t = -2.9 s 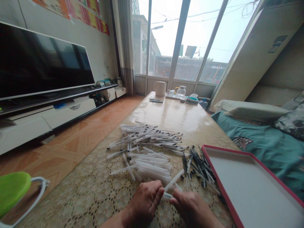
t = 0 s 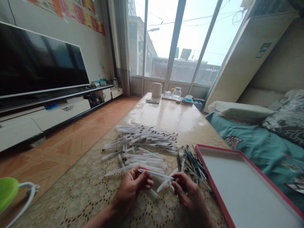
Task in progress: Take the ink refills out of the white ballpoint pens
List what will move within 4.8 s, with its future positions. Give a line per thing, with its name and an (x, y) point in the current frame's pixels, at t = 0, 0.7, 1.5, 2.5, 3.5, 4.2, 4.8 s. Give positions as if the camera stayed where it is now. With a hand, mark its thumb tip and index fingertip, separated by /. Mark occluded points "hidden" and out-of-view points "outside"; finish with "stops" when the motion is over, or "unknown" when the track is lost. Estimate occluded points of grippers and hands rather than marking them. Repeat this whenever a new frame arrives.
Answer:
white ballpoint pen: (156, 174) (156, 174) (156, 175) (151, 168) hidden hidden hidden
thin black ink refill: hidden hidden hidden (179, 171) (223, 177) (226, 177) (189, 156)
left hand: (149, 172)/(148, 173) (150, 171)/(148, 172) (149, 172)/(149, 173) (145, 168)/(143, 168) (149, 174)/(149, 173) stops
right hand: (174, 182)/(172, 185) (174, 182)/(172, 184) (175, 182)/(172, 187) (190, 171)/(193, 176) (172, 170)/(172, 174) (222, 178)/(231, 188) (192, 159)/(195, 165)

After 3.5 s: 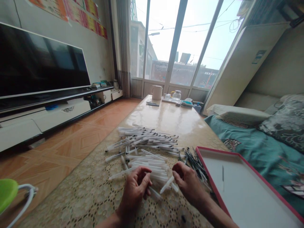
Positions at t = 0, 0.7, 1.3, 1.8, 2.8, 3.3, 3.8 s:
thin black ink refill: (223, 177) (225, 179) (191, 157) hidden hidden hidden hidden
white ballpoint pen: hidden hidden hidden (155, 147) (163, 179) (163, 192) (185, 173)
left hand: (152, 174)/(151, 174) (152, 173)/(151, 173) (152, 174)/(151, 175) (152, 173)/(151, 175) (154, 175)/(153, 177) (160, 185)/(156, 199) (152, 173)/(150, 187)
right hand: (174, 171)/(174, 175) (222, 180)/(230, 189) (193, 161)/(195, 167) (162, 152)/(158, 149) (176, 186)/(177, 186) (167, 194)/(169, 201) (187, 178)/(189, 186)

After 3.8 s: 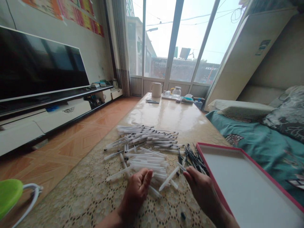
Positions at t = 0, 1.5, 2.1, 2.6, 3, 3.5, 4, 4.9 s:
white ballpoint pen: (184, 169) (157, 174) stops
left hand: (150, 170)/(148, 184) (150, 169)/(150, 172) stops
right hand: (186, 174)/(189, 183) (175, 180)/(175, 188) (175, 179)/(174, 183) (175, 178)/(174, 180) (176, 177)/(175, 183) (176, 178)/(173, 182) (176, 178)/(173, 185) (177, 175)/(178, 180)

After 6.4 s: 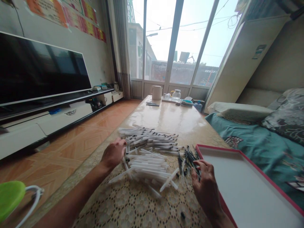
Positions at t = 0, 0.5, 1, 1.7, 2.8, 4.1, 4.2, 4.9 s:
white ballpoint pen: hidden (125, 139) (158, 176) (164, 184) (167, 180) (159, 172) stops
left hand: (127, 147)/(129, 148) (128, 143)/(128, 143) (161, 176)/(159, 175) (158, 184)/(157, 189) (160, 179)/(160, 175) (153, 168)/(150, 170) stops
right hand: (193, 168)/(194, 163) (192, 169)/(191, 164) (170, 186)/(167, 179) (170, 189)/(174, 196) (172, 185)/(172, 191) (176, 180)/(175, 182) (176, 179)/(175, 183) (177, 179)/(175, 178)

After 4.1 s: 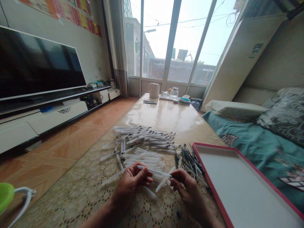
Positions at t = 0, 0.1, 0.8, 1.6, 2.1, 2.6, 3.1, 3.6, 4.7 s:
white ballpoint pen: (155, 172) (155, 172) (155, 171) (155, 171) (155, 171) (155, 171) (155, 171) (154, 172) (151, 177)
left hand: (148, 168)/(146, 170) (148, 169)/(146, 170) (149, 169)/(146, 170) (148, 169)/(147, 170) (148, 169)/(146, 170) (148, 169)/(146, 170) (148, 168)/(146, 169) (148, 168)/(146, 169) (148, 173)/(144, 163)
right hand: (172, 179)/(171, 182) (173, 178)/(171, 182) (173, 178)/(171, 177) (173, 178)/(171, 183) (173, 178)/(171, 183) (173, 178)/(170, 183) (173, 178)/(171, 185) (172, 177)/(174, 181) (192, 166)/(194, 161)

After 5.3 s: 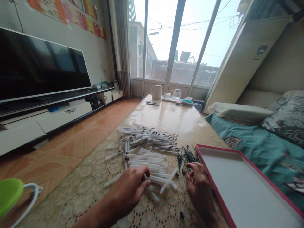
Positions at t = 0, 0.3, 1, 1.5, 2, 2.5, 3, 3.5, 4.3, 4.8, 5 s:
white ballpoint pen: hidden hidden (131, 145) (157, 169) (160, 169) (165, 182) (166, 185) (191, 168) (165, 181) (160, 170) (160, 171)
left hand: (148, 179)/(150, 179) (132, 150)/(134, 151) (131, 149)/(132, 149) (156, 165)/(155, 168) (153, 165)/(152, 165) (160, 183)/(162, 183) (162, 187)/(156, 190) (142, 155)/(138, 170) (167, 183)/(166, 180) (154, 167)/(153, 168) (154, 169)/(153, 170)
right hand: (187, 170)/(187, 167) (185, 170)/(185, 167) (184, 171)/(183, 168) (177, 181)/(175, 179) (178, 179)/(175, 179) (171, 187)/(172, 190) (171, 190)/(175, 197) (191, 174)/(194, 183) (168, 187)/(172, 192) (182, 176)/(181, 187) (181, 177)/(181, 189)

